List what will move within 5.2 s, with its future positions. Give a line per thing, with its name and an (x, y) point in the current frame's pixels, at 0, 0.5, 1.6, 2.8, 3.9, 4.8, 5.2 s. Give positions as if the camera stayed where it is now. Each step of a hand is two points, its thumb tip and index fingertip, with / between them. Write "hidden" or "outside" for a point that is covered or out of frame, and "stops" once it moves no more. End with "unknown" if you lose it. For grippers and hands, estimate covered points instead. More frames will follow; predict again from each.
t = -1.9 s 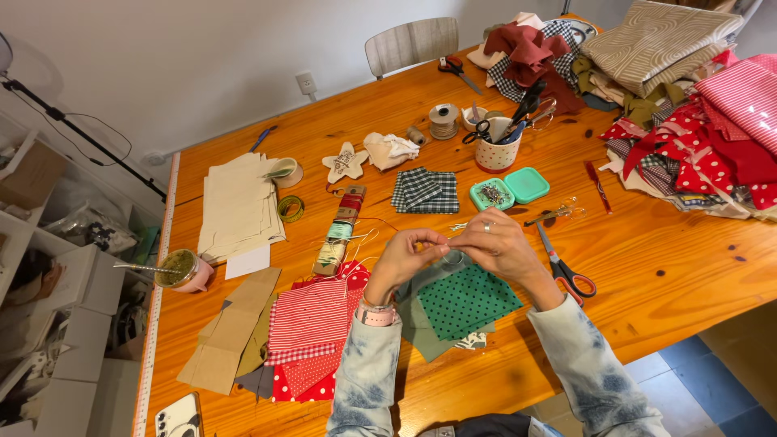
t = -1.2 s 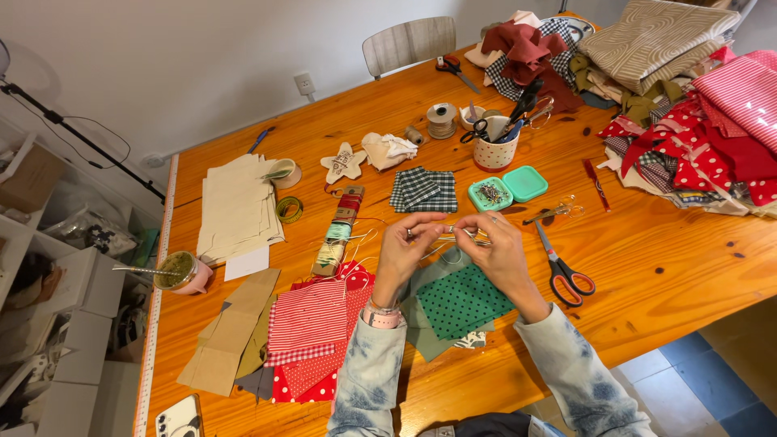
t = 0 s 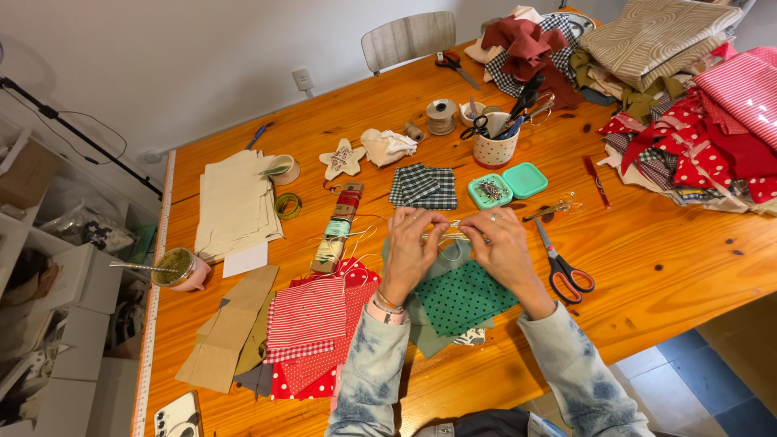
left hand: (447, 226)/(448, 226) (433, 244)/(430, 243) (446, 223)/(449, 225) (451, 234)/(456, 230) (459, 230)/(455, 224) (436, 211)/(447, 207) (462, 223)/(459, 217)
right hand: (461, 224)/(460, 225) (472, 216)/(472, 214) (468, 211)/(466, 197) (486, 208)/(485, 206) (462, 233)/(455, 209) (460, 222)/(457, 219) (462, 225)/(458, 223)

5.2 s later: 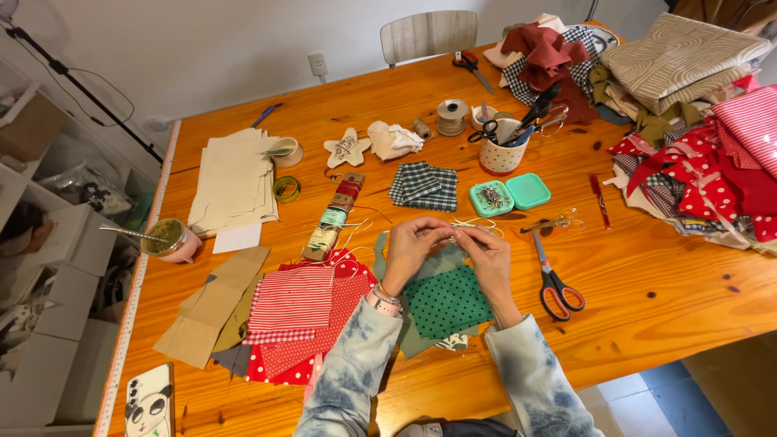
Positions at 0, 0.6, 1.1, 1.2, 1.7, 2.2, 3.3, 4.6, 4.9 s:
left hand: (454, 230)/(452, 224) (445, 224)/(446, 222) (449, 231)/(454, 226) (448, 233)/(451, 232) (451, 225)/(455, 222) (445, 241)/(444, 240) (443, 244)/(444, 240) (447, 233)/(447, 226) (452, 231)/(452, 231)

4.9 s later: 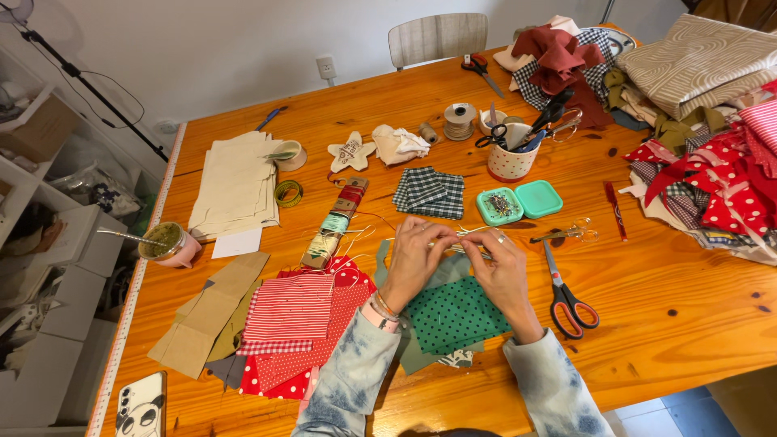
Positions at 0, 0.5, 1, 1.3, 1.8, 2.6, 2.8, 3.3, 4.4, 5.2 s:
cream string piece: hidden hidden (443, 233) (459, 230) (468, 232) (464, 232) stops
left hand: (456, 239)/(456, 238) (427, 266)/(424, 261) (431, 229)/(436, 227) (454, 240)/(457, 238) (452, 234)/(460, 233) (454, 235)/(455, 231) (447, 233)/(448, 231) (444, 229)/(445, 225) (450, 235)/(455, 226) (462, 234)/(459, 208)
right hand: (462, 240)/(461, 241) (476, 235)/(476, 232) (448, 242)/(445, 227) (457, 229)/(458, 218) (483, 227)/(483, 217) (472, 238)/(471, 235) (473, 238)/(473, 234) (476, 237)/(476, 232) (464, 234)/(462, 229) (469, 233)/(466, 233)

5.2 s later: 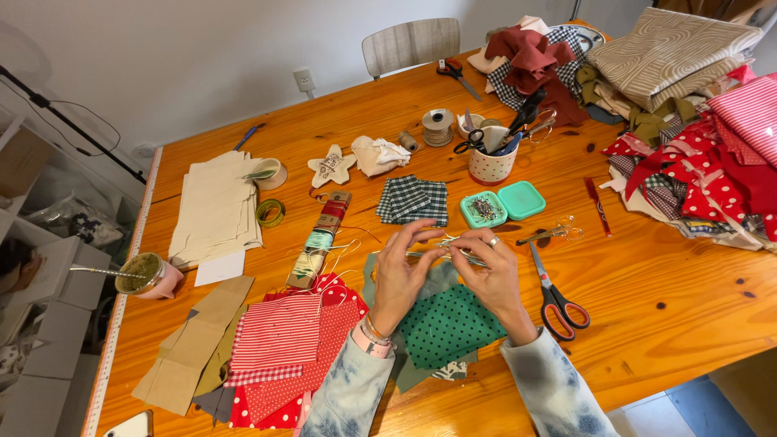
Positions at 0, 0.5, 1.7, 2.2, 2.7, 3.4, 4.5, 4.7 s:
cream string piece: (444, 246) (444, 247) (440, 246) (438, 256) (432, 264) (433, 267) (439, 258) (428, 257)
left hand: (445, 247)/(439, 221) (437, 244)/(441, 243) (441, 246)/(442, 241) (436, 265)/(435, 259) (428, 270)/(428, 271) (433, 276)/(433, 268) (433, 257)/(436, 264) (407, 233)/(410, 227)
right hand: (452, 245)/(449, 245) (451, 250)/(449, 249) (440, 254)/(436, 253) (440, 257)/(436, 257) (437, 264)/(429, 266) (438, 266)/(434, 269) (448, 254)/(443, 254) (450, 251)/(448, 252)

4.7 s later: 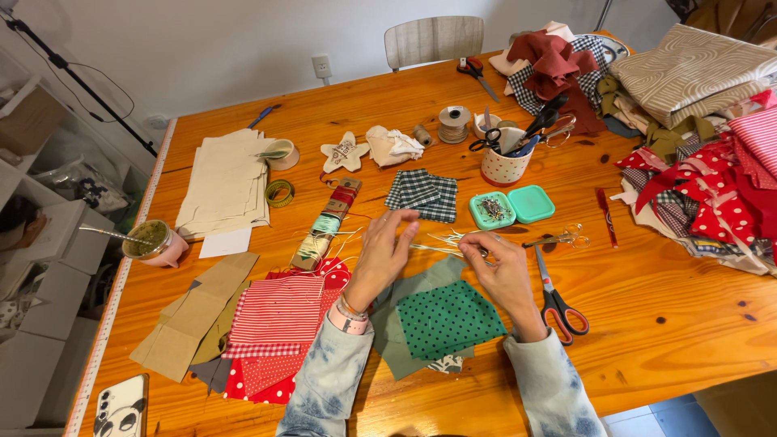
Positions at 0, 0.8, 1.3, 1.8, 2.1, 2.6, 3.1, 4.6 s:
cream string piece: (437, 249) (444, 250) (451, 245) (450, 244) (446, 247) (441, 263) (446, 264) (455, 245)
left hand: (419, 223)/(422, 218) (436, 241)/(434, 240) (447, 246)/(443, 249) (450, 245)/(449, 244) (443, 254)/(442, 254) (436, 267)/(435, 267) (442, 269)/(446, 267) (452, 247)/(453, 242)
right hand: (460, 245)/(457, 246) (460, 252)/(457, 250) (456, 246)/(451, 245) (455, 248)/(449, 247) (452, 251)/(445, 248) (447, 264)/(439, 266) (454, 261)/(448, 266) (458, 246)/(461, 244)

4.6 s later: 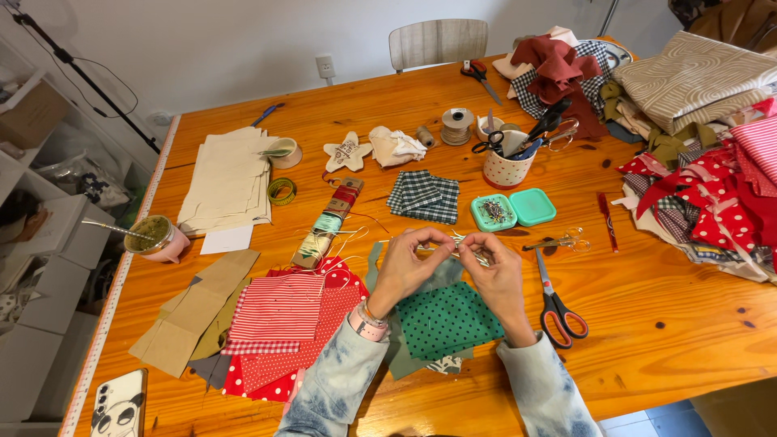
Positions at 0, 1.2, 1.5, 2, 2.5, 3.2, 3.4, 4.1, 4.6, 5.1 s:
cream string piece: hidden hidden hidden hidden hidden (428, 244) (437, 242) (469, 239) (463, 242) (466, 254)
left hand: (453, 248)/(455, 243) (453, 249)/(452, 244) (449, 252)/(445, 247) (447, 246)/(446, 223) (414, 246)/(411, 245) (403, 232)/(403, 234) (432, 239)/(439, 230) (444, 248)/(448, 251) (433, 239)/(433, 243) (454, 257)/(449, 257)
right hand: (460, 247)/(462, 245) (459, 245)/(456, 246) (463, 245)/(461, 248) (466, 245)/(465, 247) (477, 237)/(478, 238) (455, 242)/(452, 228) (435, 255)/(436, 225) (495, 233)/(500, 222) (482, 246)/(481, 236) (475, 248)/(469, 230)

